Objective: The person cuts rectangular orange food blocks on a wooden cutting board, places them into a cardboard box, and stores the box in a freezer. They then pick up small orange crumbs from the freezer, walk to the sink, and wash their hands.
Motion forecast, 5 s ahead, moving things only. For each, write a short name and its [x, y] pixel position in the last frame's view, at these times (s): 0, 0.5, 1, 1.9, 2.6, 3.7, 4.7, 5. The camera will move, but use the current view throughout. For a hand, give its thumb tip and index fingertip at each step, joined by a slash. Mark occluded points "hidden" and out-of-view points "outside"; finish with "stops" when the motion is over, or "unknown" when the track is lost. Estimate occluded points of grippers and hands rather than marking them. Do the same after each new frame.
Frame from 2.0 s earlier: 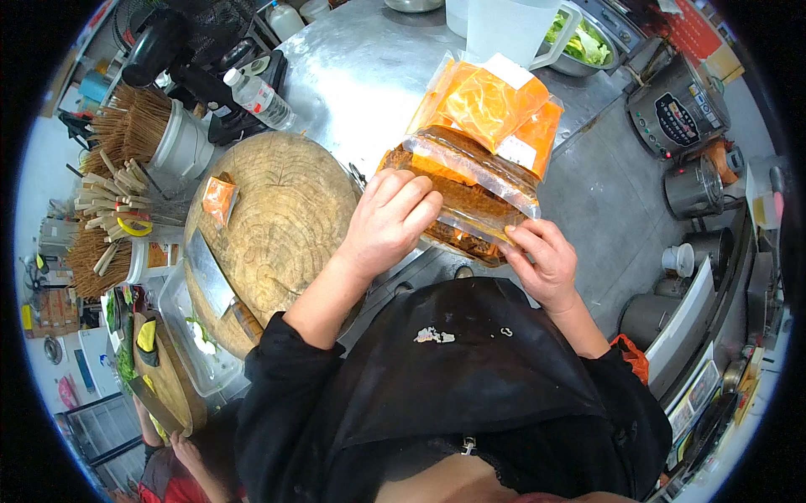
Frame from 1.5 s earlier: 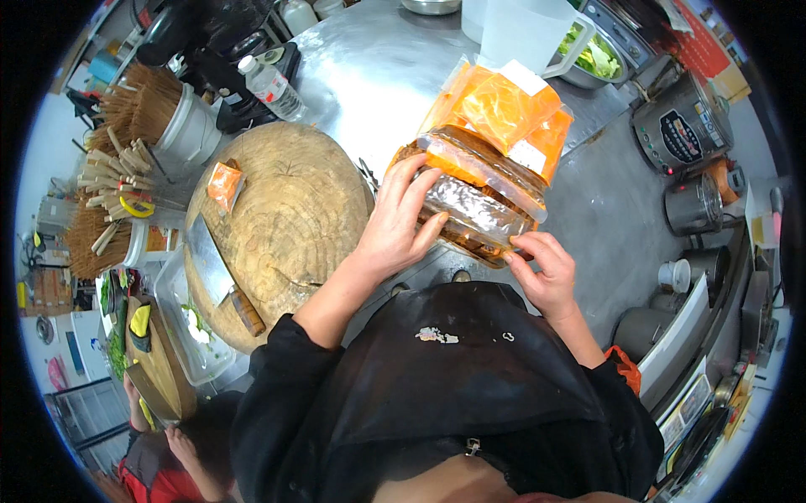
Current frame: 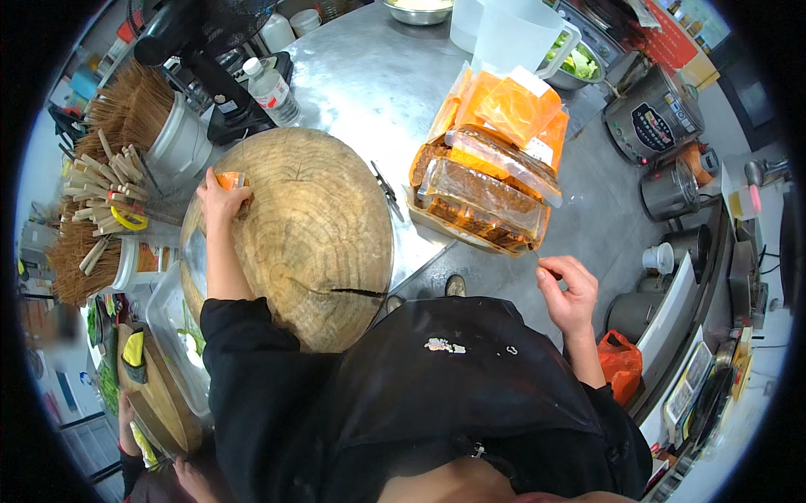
small orange sauce packet with label: [232, 186] [399, 228] [530, 261] [578, 223] [534, 193] [534, 193] hidden hidden
small orange and brown sauce packet: [233, 192] [389, 231] [517, 245] [543, 172] [493, 185] [551, 232] [555, 209] [557, 208]
large brown and orange sauce pack: [482, 197] [482, 197] [482, 197] [482, 197] [482, 197] [482, 197] [452, 183] [452, 183]
left hand: [244, 191]/[207, 170] [384, 274]/[399, 173] [507, 266]/[519, 209] [515, 160]/[519, 147] [473, 188]/[478, 151] [501, 250]/[522, 185] [506, 240]/[520, 198] [513, 237]/[521, 187]
right hand: [539, 272]/[543, 264] [471, 276]/[478, 214] [510, 286]/[522, 227] [571, 242]/[585, 229] [547, 225]/[561, 203] [553, 252]/[569, 236] [545, 239]/[560, 219] [548, 235]/[561, 211]

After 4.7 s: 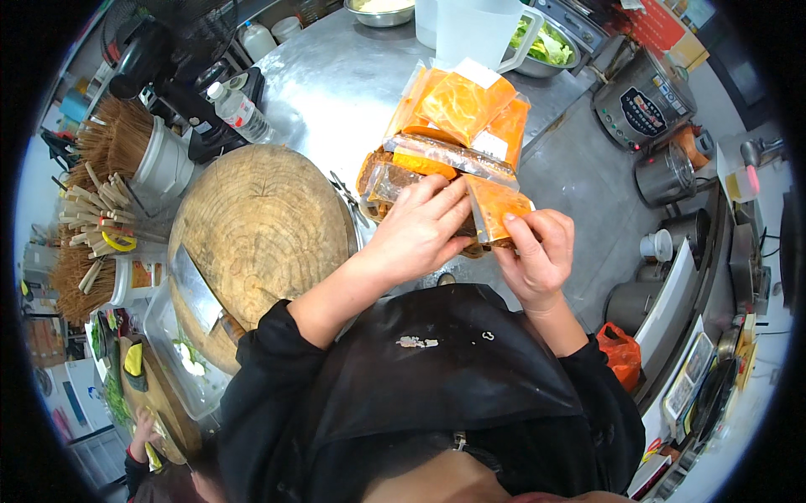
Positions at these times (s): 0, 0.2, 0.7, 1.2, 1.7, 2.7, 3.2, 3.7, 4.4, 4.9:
plastic box of orange sauce packs: [450, 157] [450, 157] [450, 157] [450, 157] [450, 157] [459, 156] [454, 158] [432, 170] [441, 167] [444, 165]
small orange and brown sauce packet: [497, 207] [504, 207] [494, 189] [489, 189] [489, 189] [483, 195] [475, 202] [455, 216] [472, 186] [473, 184]
large brown and orange sauce pack: [397, 189] [399, 188] [443, 212] [443, 212] [443, 212] [447, 215] [429, 212] [401, 216] [415, 199] [415, 199]
left hand: [460, 242]/[470, 197] [469, 238]/[472, 186] [455, 222]/[441, 165] [429, 157]/[417, 124] [448, 156]/[431, 110] [471, 148]/[450, 91] [383, 171]/[336, 134] [342, 231]/[338, 229] [418, 233]/[404, 222] [428, 221]/[406, 220]
right hand: [499, 239]/[508, 217] [505, 234]/[513, 209] [511, 193]/[533, 156] [499, 195]/[520, 155] [507, 183]/[535, 145] [502, 172]/[524, 134] [541, 147]/[539, 129] [524, 103]/[498, 101] [549, 138]/[532, 140] [530, 187]/[517, 194]

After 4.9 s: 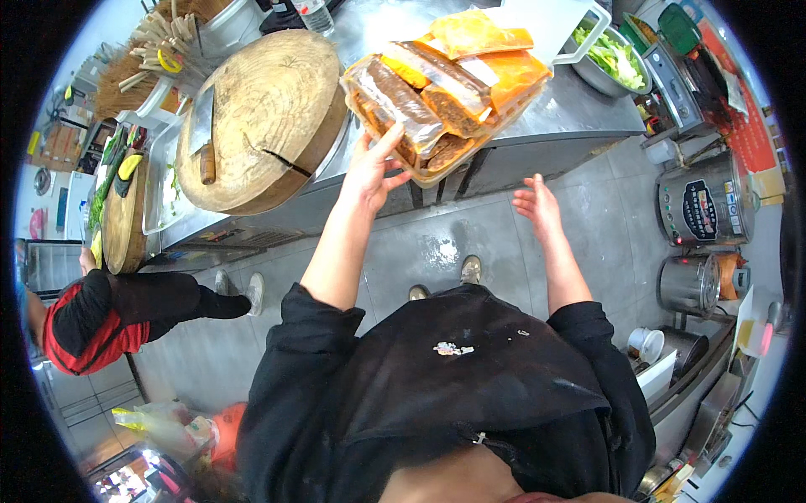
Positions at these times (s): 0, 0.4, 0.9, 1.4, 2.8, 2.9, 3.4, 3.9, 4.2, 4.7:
plastic box of orange sauce packs: [445, 96] [443, 96] [443, 96] [443, 96] [428, 97] [426, 98] [427, 104] [437, 93] stops
small orange and brown sauce packet: [453, 112] [436, 122] [436, 122] [436, 122] hidden hidden hidden hidden hidden hidden
large brown and orange sauce pack: [394, 103] [386, 107] [386, 107] [386, 107] [356, 112] [353, 114] [358, 124] [373, 113] [382, 95] [385, 85]
freezer door: [535, 163] [552, 152] [543, 158] [569, 204] [602, 222] [602, 223] [601, 220] [611, 188] stops
left hand: [396, 126]/[387, 129] [339, 188]/[353, 189] [312, 265]/[328, 265] [344, 225]/[361, 230] [325, 163]/[334, 156] [323, 159]/[333, 152] [329, 146]/[342, 139] [336, 139]/[351, 136] [343, 142]/[350, 145] [344, 156]/[347, 155]
right hand: [536, 176]/[523, 181] [471, 169]/[470, 159] [466, 155]/[464, 159] [553, 279]/[558, 276] [644, 306]/[647, 308] [643, 308]/[647, 308] [642, 269]/[645, 269] [549, 97]/[542, 87] [513, 54]/[501, 62] [487, 53]/[492, 66]

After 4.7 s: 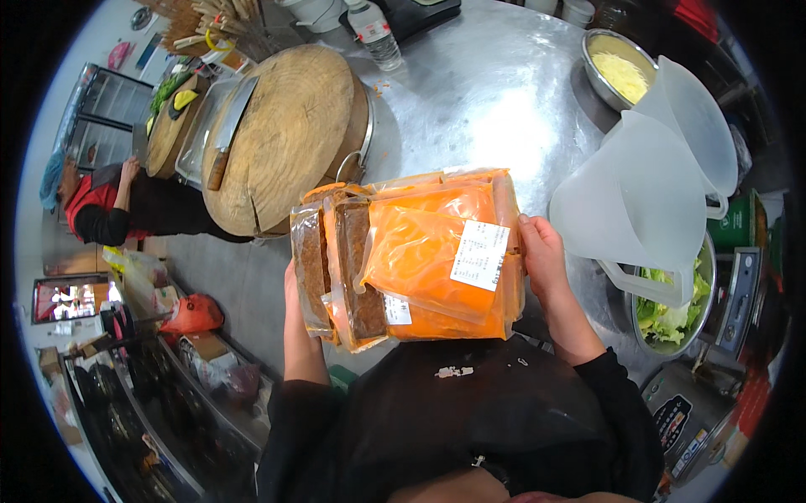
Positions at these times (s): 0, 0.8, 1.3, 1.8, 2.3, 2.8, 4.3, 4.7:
plastic box of orange sauce packs: [409, 260] [415, 288] [421, 376] [467, 381] [501, 328] [524, 285] [533, 245] [534, 253]
large brown and orange sauce pack: [311, 268] [320, 303] [338, 383] [415, 390] [468, 320] [492, 274] [501, 229] [505, 237]
left hand: [309, 252]/[318, 245] [314, 271]/[324, 270] [329, 342]/[337, 338] [405, 357]/[410, 353] [458, 297]/[463, 302] [482, 267]/[485, 269] [498, 215]/[503, 209] [489, 265]/[483, 249]
right hand: [524, 218]/[518, 235] [534, 259]/[521, 274] [527, 385]/[512, 392] [544, 379]/[534, 388] [554, 337]/[548, 340] [567, 301]/[565, 297] [579, 272]/[577, 266] [581, 272]/[579, 265]

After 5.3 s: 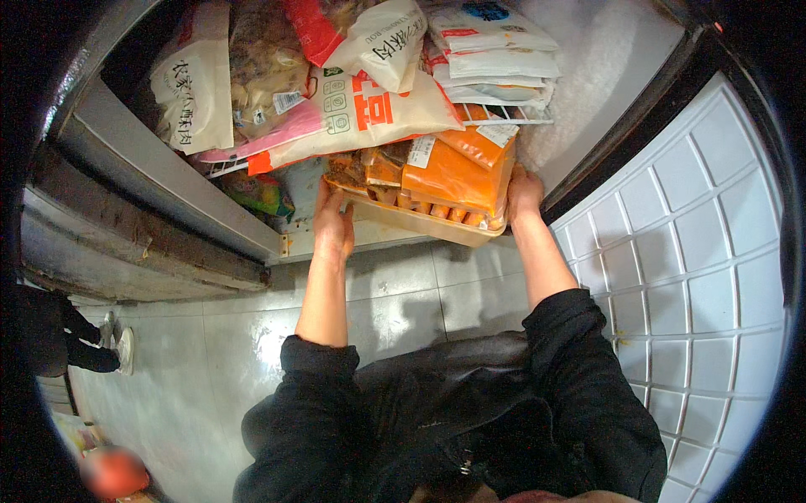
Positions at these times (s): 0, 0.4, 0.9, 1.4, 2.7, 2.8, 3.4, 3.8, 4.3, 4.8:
plastic box of orange sauce packs: [424, 182] [429, 176] [428, 175] [423, 179] [468, 177] [473, 177] [480, 148] [489, 141] [482, 128] [486, 168]
left hand: [341, 187]/[326, 173] [333, 155]/[329, 143] [333, 144]/[329, 136] [348, 144]/[343, 133] [368, 116]/[371, 113] [373, 112]/[376, 108] [393, 187]/[393, 172] [350, 195]/[353, 186] [328, 228]/[309, 207] [327, 230]/[321, 221]
right hand: [513, 165]/[505, 169] [513, 165]/[503, 171] [494, 175]/[482, 178] [461, 198]/[453, 200] [460, 195]/[465, 193] [460, 193]/[465, 192] [440, 209]/[441, 206] [411, 202]/[410, 191] [405, 192]/[409, 168] [339, 121]/[345, 122]

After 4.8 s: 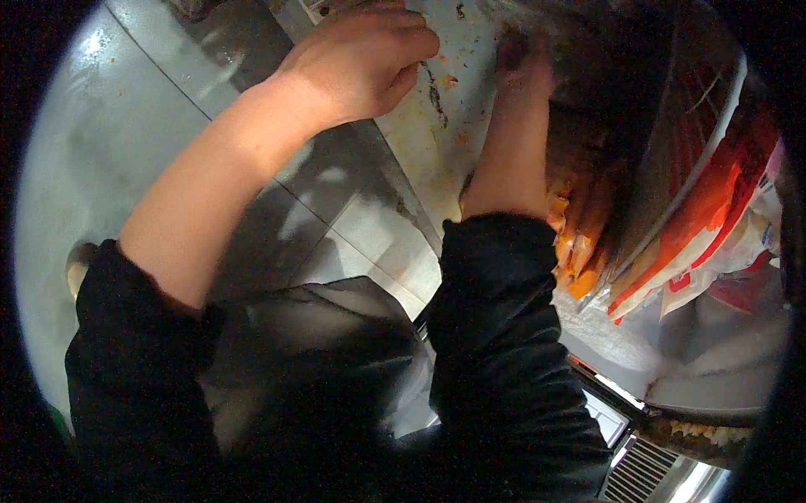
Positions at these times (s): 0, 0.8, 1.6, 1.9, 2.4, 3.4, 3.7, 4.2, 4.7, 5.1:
green and red food packet: hidden hidden outside outside outside [516, 3] outside stops
left hand: [403, 68]/[418, 49] [410, 81]/[424, 62] [388, 78]/[407, 58] [386, 80]/[404, 54] [380, 76]/[398, 52] [377, 75]/[397, 51] [365, 72]/[388, 47] unknown
right hand: [544, 36]/[532, 35] [553, 34]/[542, 36] outside outside [511, 3]/[529, 7] outside/[520, 3] outside [475, 107]/[469, 98] [474, 130]/[468, 123] [451, 118]/[446, 114]

